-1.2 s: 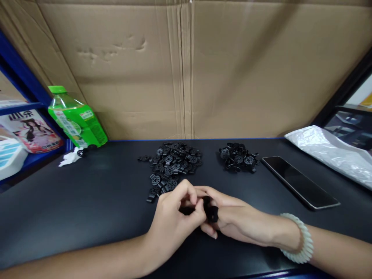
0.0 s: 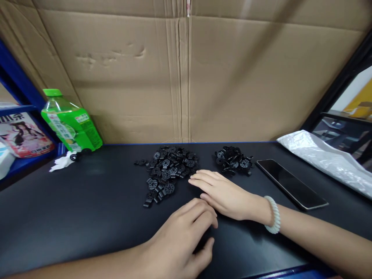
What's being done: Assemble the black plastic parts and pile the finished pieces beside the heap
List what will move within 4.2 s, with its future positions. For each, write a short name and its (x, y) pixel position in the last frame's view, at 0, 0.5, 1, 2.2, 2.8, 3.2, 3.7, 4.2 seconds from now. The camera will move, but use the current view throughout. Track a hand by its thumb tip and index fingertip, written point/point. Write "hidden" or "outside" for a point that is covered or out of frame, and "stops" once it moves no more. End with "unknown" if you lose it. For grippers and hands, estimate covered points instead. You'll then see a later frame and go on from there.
black plastic clip part: hidden (202, 185) (203, 193) (208, 208) (209, 210) (209, 211) (210, 221) (210, 189)
left hand: (209, 238)/(219, 233) (199, 219)/(209, 217) (203, 203)/(201, 193) (209, 214)/(212, 203) (208, 217)/(201, 225) (207, 217)/(182, 230) (206, 225)/(197, 249) (193, 203)/(190, 207)
right hand: (203, 196)/(190, 185) (205, 191)/(200, 177) (205, 204)/(201, 191) (212, 220)/(189, 189) (214, 225)/(189, 190) (214, 222)/(189, 190) (215, 228)/(187, 196) (218, 210)/(201, 187)

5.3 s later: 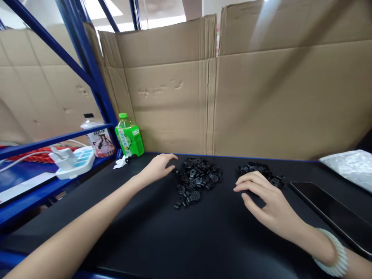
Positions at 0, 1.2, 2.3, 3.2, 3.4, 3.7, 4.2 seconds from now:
black plastic clip part: hidden (229, 225) (264, 171) hidden hidden hidden hidden
black plastic clip part: hidden hidden hidden hidden (207, 204) (229, 226) (232, 232)
left hand: (178, 165)/(180, 161) (237, 242)/(236, 223) (220, 236)/(234, 219) (200, 194)/(200, 193) (215, 209)/(214, 205) (231, 235)/(231, 219) (234, 243)/(229, 229)
right hand: (244, 194)/(238, 194) (233, 239)/(210, 217) (263, 178)/(257, 166) (242, 207)/(231, 200) (239, 209)/(228, 196) (234, 240)/(211, 214) (233, 248)/(214, 226)

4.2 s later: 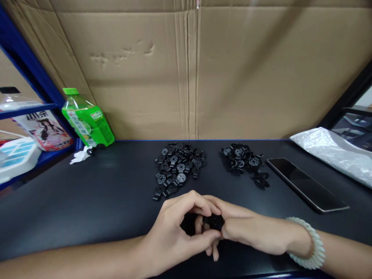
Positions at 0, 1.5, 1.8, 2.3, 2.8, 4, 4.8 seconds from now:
black plastic clip part: (180, 178) hidden (183, 180) (209, 210) (213, 217) (214, 212) hidden
left hand: (217, 233)/(211, 221) (191, 192)/(192, 180) (185, 180)/(187, 176) (210, 217)/(218, 206) (218, 225)/(222, 210) (197, 200)/(208, 192) (203, 218)/(219, 209)
right hand: (216, 239)/(195, 220) (225, 190)/(211, 179) (224, 194)/(211, 185) (209, 214)/(209, 210) (215, 226)/(197, 200) (219, 228)/(192, 191) (227, 195)/(211, 173)

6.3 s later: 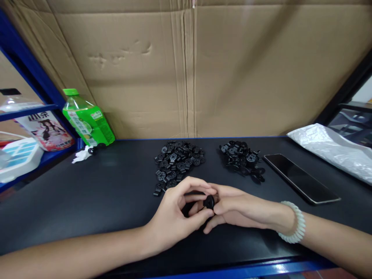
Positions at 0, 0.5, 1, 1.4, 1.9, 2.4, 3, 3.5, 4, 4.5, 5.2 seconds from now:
black plastic clip part: (209, 202) (210, 205) (210, 206) (211, 197) (249, 155) hidden hidden hidden hidden hidden hidden
black plastic clip part: hidden hidden hidden hidden hidden hidden hidden (209, 205) (211, 215) (214, 191) hidden
left hand: (210, 209)/(212, 192) (209, 211)/(212, 199) (206, 212)/(214, 203) (196, 190)/(204, 188) (200, 208)/(213, 199) (202, 215)/(207, 192) (205, 214)/(210, 200) (212, 213)/(214, 198) (212, 221)/(216, 211) (197, 196)/(207, 191) (206, 220)/(219, 215)
right hand: (213, 213)/(196, 199) (210, 218)/(194, 200) (209, 218)/(198, 201) (210, 203)/(202, 192) (246, 156)/(239, 139) (224, 185)/(211, 179) (222, 190)/(209, 185) (213, 216)/(194, 195) (220, 229)/(197, 215) (220, 202)/(205, 186) (220, 189)/(201, 173)

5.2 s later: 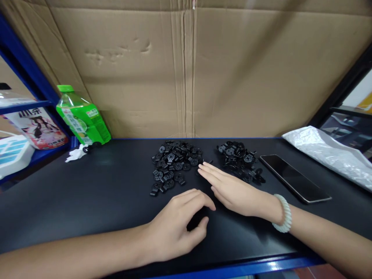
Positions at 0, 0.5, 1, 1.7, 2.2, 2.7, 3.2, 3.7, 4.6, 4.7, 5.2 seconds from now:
black plastic clip part: hidden hidden hidden (208, 197) (207, 204) (208, 212) (216, 177) hidden hidden hidden hidden
black plastic clip part: (180, 179) (180, 179) (180, 179) (180, 179) (180, 179) (180, 179) hidden hidden (199, 197) (200, 199) (206, 205)
left hand: (203, 220)/(216, 215) (204, 219)/(216, 217) (204, 219)/(216, 219) (207, 205)/(210, 192) (207, 209)/(218, 199) (203, 213)/(197, 221) (194, 202)/(204, 188) (203, 227)/(208, 200) (203, 205)/(203, 191) (204, 204)/(203, 197) (210, 212)/(215, 201)
right hand: (218, 189)/(199, 173) (224, 179)/(203, 172) (219, 183)/(202, 180) (208, 194)/(198, 177) (215, 215)/(193, 193) (218, 227)/(189, 203) (224, 186)/(215, 176) (228, 171)/(218, 160) (203, 204)/(204, 199) (203, 205)/(203, 199) (210, 219)/(191, 195)

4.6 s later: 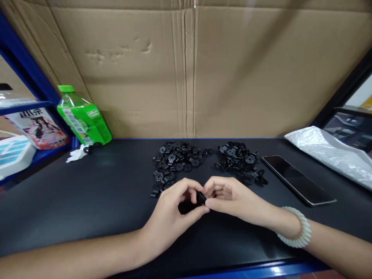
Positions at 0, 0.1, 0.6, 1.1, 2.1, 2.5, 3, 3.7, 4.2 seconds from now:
black plastic clip part: (201, 198) (201, 201) (207, 208) (211, 215) (249, 153) hidden hidden hidden hidden
black plastic clip part: (208, 152) (208, 152) (208, 152) (208, 152) (208, 152) hidden hidden (207, 178) (206, 185)
left hand: (204, 207)/(204, 193) (205, 206)/(204, 198) (212, 215)/(217, 203) (214, 222)/(220, 212) (202, 208)/(214, 196) (205, 227)/(223, 221) (209, 233)/(223, 228) (209, 232)/(223, 227) (198, 198)/(201, 189)
right hand: (204, 206)/(205, 200) (204, 208)/(204, 201) (211, 221)/(192, 197) (220, 226)/(205, 218) (245, 158)/(233, 142) (213, 169)/(206, 160) (194, 168)/(200, 163) (206, 180)/(202, 177) (208, 190)/(201, 182)

